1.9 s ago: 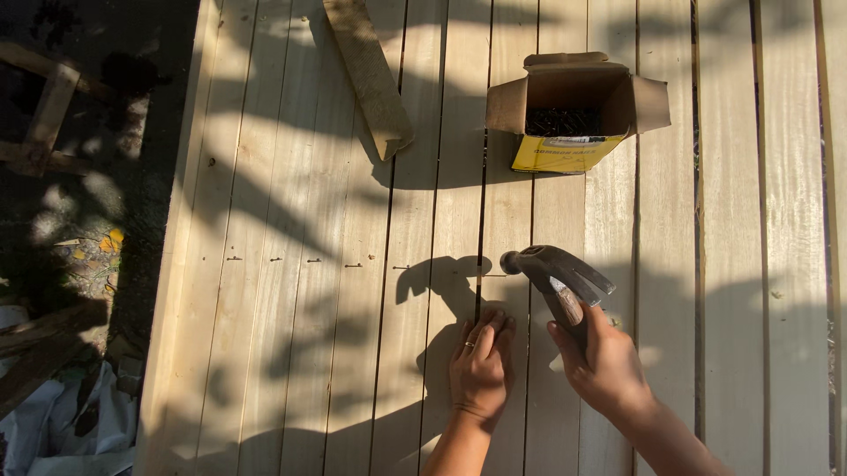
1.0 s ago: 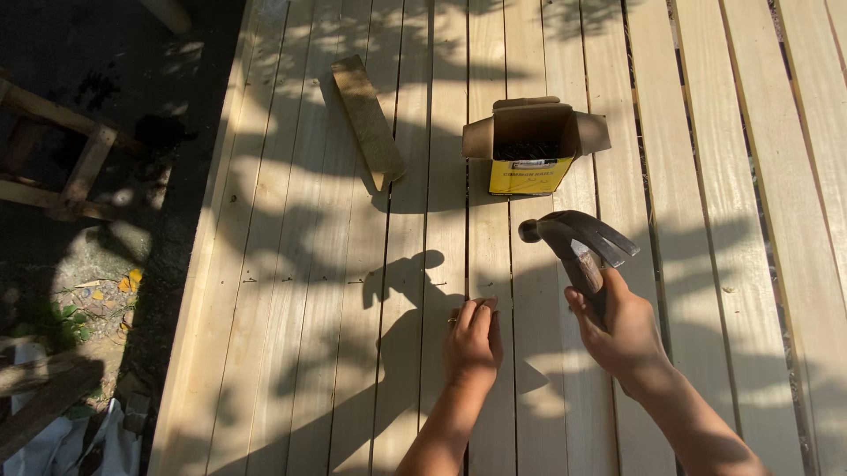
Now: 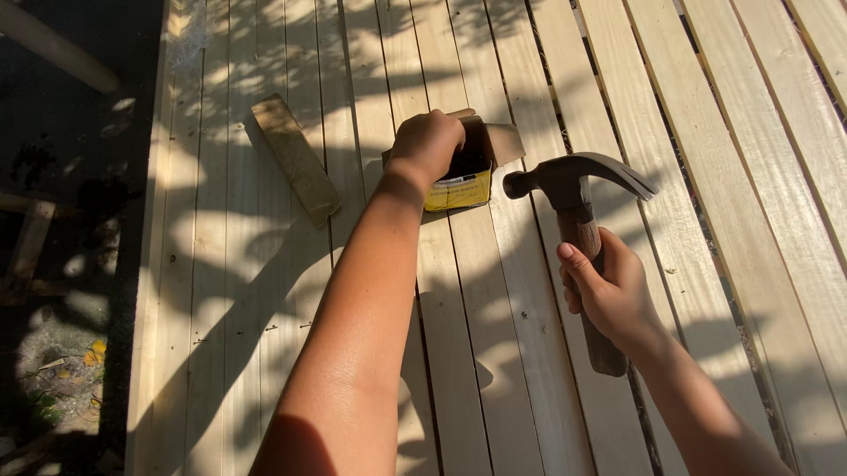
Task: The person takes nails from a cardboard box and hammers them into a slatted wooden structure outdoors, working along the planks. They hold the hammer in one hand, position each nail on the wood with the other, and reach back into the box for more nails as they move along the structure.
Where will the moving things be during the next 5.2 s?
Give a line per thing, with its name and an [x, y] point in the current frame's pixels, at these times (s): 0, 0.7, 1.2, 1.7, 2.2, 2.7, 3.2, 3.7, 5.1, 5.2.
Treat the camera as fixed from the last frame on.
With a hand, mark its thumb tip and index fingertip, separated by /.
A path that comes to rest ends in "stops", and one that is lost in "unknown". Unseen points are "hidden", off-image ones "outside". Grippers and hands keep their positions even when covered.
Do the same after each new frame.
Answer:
claw hammer: [578, 225] [578, 226] [559, 287] [555, 297] [555, 297] [556, 296] [559, 299] [566, 307] [554, 309] [536, 304]
steel nail: hidden [458, 148] [460, 288] [481, 270] [490, 274] [489, 277] [488, 304] [482, 299] [475, 301] [475, 301]
left hand: [443, 147]/[453, 149] [452, 139]/[461, 130] [471, 294]/[465, 277] [466, 294]/[471, 275] [470, 300]/[485, 271] [485, 299]/[488, 273] [492, 305]/[482, 300] [494, 309]/[480, 322] [498, 349]/[497, 337] [496, 349]/[499, 337]
right hand: [561, 245]/[565, 251] [561, 244]/[565, 254] [549, 303]/[557, 316] [547, 310]/[552, 325] [545, 311]/[549, 323] [546, 311]/[552, 326] [551, 313]/[555, 325] [560, 321]/[561, 334] [549, 339]/[564, 324] [545, 341]/[564, 330]

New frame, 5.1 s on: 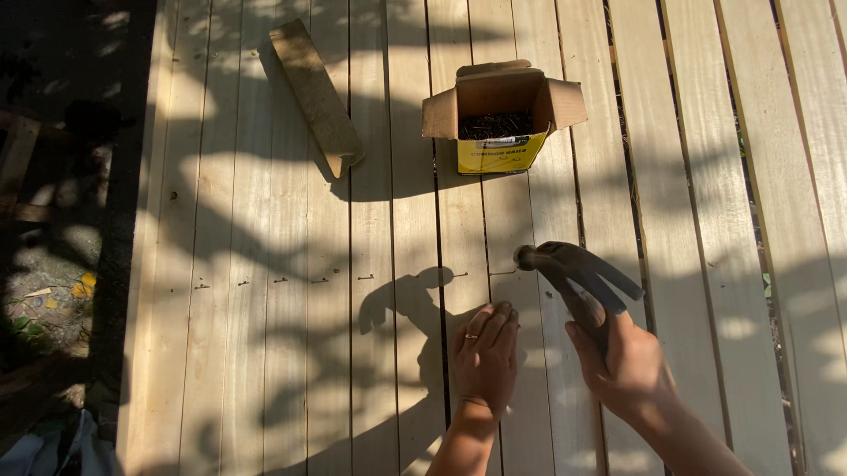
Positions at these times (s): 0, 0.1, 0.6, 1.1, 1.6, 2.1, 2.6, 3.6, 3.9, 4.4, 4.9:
claw hammer: [580, 294] [560, 286] [594, 286] [567, 269] [592, 237] [612, 227] [633, 236] [617, 283] [616, 285] [623, 282] [620, 309]
steel nail: hidden hidden hidden hidden hidden hidden [498, 117] [547, 276] [548, 278] [557, 283] [558, 280]
left hand: [513, 327]/[514, 315] [511, 327]/[515, 315] [513, 322]/[516, 316] [511, 317]/[514, 307] [491, 128]/[489, 108] [466, 137]/[477, 128] [492, 125]/[477, 114] [543, 274]/[543, 271] [541, 274]/[541, 275] [546, 281]/[549, 280] [548, 278]/[539, 262]
right hand: [571, 324]/[588, 310] [565, 325]/[585, 316] [578, 318]/[591, 293] [566, 305]/[584, 302] [573, 256]/[585, 265] [595, 244]/[591, 256] [614, 251]/[609, 266] [601, 296]/[599, 310] [603, 297]/[598, 307] [606, 300]/[606, 311] [604, 337]/[625, 338]

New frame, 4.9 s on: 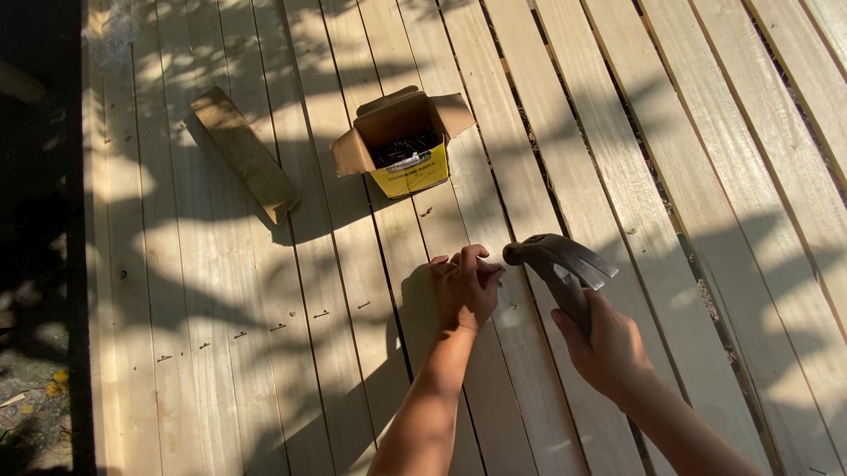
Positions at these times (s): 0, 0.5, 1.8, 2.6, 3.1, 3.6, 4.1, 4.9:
claw hammer: [564, 282] [551, 276] [562, 204] [589, 301] [591, 305] [596, 306] [597, 306] [593, 284]
steel nail: hidden hidden hidden [541, 260] [575, 262] [581, 265] [589, 267] [578, 269]
left hand: [497, 268]/[484, 255] [501, 265]/[482, 248] [393, 143]/[399, 142] [506, 252]/[505, 249] [532, 252]/[530, 251] [540, 255]/[536, 257] [541, 253]/[537, 259] [545, 262]/[537, 264]
right hand: [554, 311]/[574, 308] [551, 310]/[566, 301] [547, 219]/[550, 236] [582, 329]/[603, 329] [580, 334]/[602, 333] [584, 335]/[603, 340] [585, 335]/[604, 339] [582, 314]/[602, 309]

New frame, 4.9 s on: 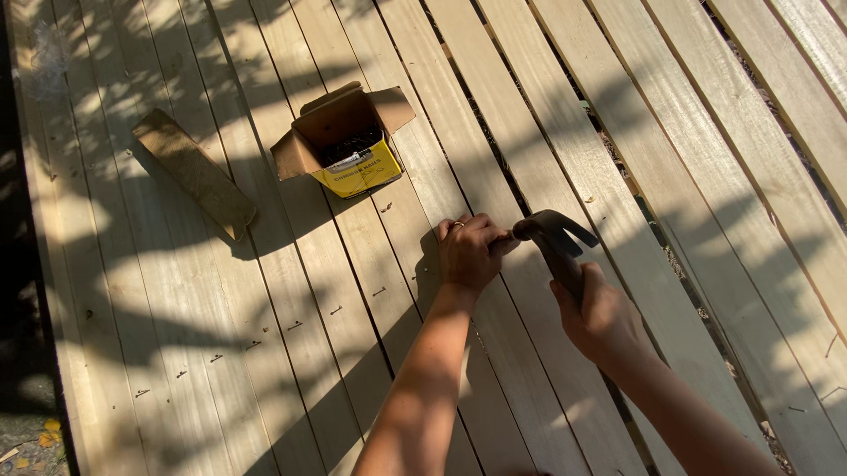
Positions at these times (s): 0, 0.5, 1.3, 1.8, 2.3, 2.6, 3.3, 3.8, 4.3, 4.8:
claw hammer: [560, 254] [560, 253] [564, 245] [549, 243] [495, 160] [493, 188] [608, 181] [632, 254] [603, 282] [600, 284]
steel nail: [510, 237] [509, 237] [489, 247] stops
steel nail: hidden hidden hidden hidden hidden hidden [396, 142] [523, 212] [551, 217] [569, 218]
left hand: [513, 238]/[505, 242] [510, 234]/[506, 238] [480, 220]/[496, 219] [470, 219]/[499, 217] [354, 145]/[351, 134] [351, 143]/[358, 136] [415, 135]/[418, 124] [517, 211]/[515, 196] [537, 223]/[536, 206] [547, 226]/[557, 205]
right hand: [553, 285]/[571, 277] [556, 290]/[577, 278] [554, 279]/[573, 264] [554, 268]/[574, 256] [482, 185]/[495, 196] [478, 205]/[489, 211] [588, 199]/[590, 213] [618, 276]/[633, 285] [595, 310]/[615, 314] [592, 315]/[607, 320]

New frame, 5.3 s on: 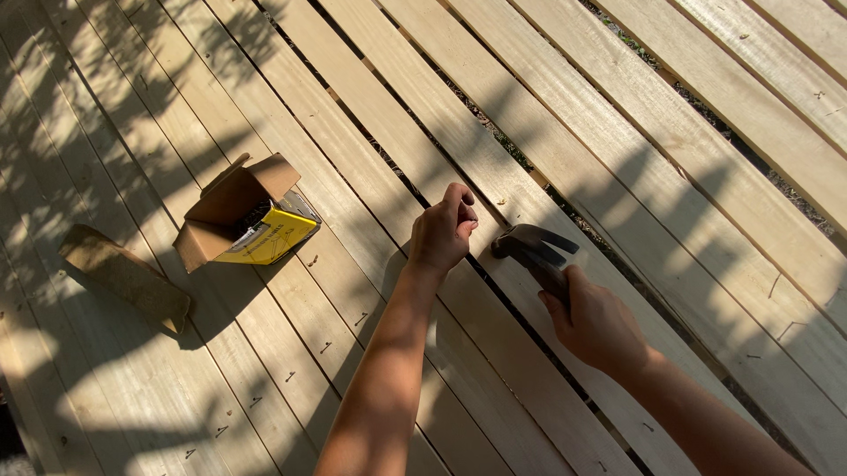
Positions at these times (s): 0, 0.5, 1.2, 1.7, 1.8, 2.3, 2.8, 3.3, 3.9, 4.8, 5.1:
claw hammer: [544, 264] [542, 246] [522, 240] [540, 227] [516, 236] [499, 189] [544, 209] [736, 231] outside [706, 375] [684, 355]
yellow cardboard nail box: [250, 217] [250, 217] [250, 217] [250, 217] [250, 217] [248, 210] [292, 214] [619, 71] [722, 156] stops
steel nail: [472, 219] [476, 228] [473, 242] stops
left hand: [471, 220]/[466, 201] [476, 226]/[466, 209] [444, 227]/[443, 191] [430, 232]/[443, 188] [428, 232]/[440, 184] [316, 229]/[314, 200] [262, 234]/[258, 234] [562, 108]/[570, 102] [644, 150]/[655, 153] [691, 148]/[687, 145] [586, 183]/[573, 179]
right hand: [542, 296]/[561, 295] [544, 277]/[560, 276] [531, 269]/[546, 257] [528, 256]/[539, 236] [521, 258]/[536, 241] [490, 216]/[503, 223] [534, 227]/[534, 236] [711, 250]/[697, 264] outside [659, 373]/[660, 388] [637, 355]/[638, 371]

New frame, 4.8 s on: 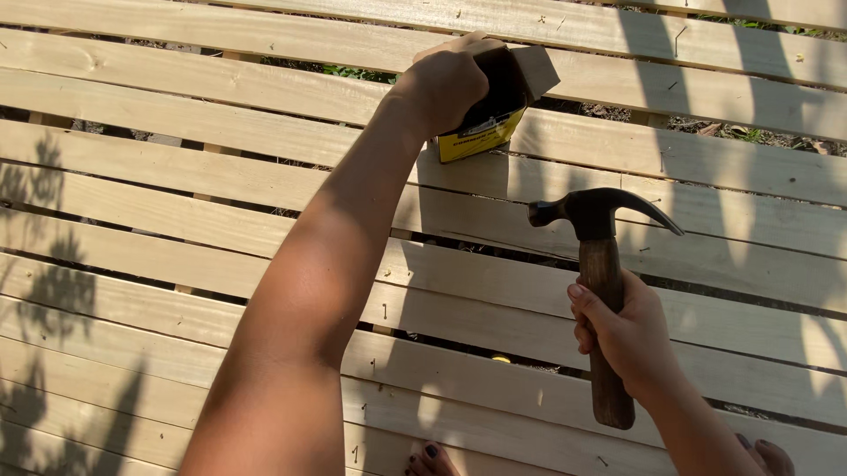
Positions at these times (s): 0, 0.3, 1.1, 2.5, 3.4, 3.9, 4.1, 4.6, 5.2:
claw hammer: [598, 262] [572, 261] [491, 270] [485, 271] [484, 267] [477, 259] [464, 257] [456, 261] [491, 248]
left hand: [469, 95]/[465, 95] [410, 189]/[399, 193] [396, 259]/[385, 265] [396, 248]/[388, 249] [401, 250]/[393, 251] [398, 251]/[395, 248] [398, 249]/[395, 247] [398, 250]/[395, 249] [358, 196]/[325, 165]
right hand: [569, 286]/[579, 294] [544, 288]/[555, 296] [489, 301]/[510, 275] [481, 300]/[499, 287] [481, 298]/[501, 280] [472, 289]/[490, 283] [460, 292]/[480, 282] [454, 295]/[477, 286] [480, 278]/[501, 276]

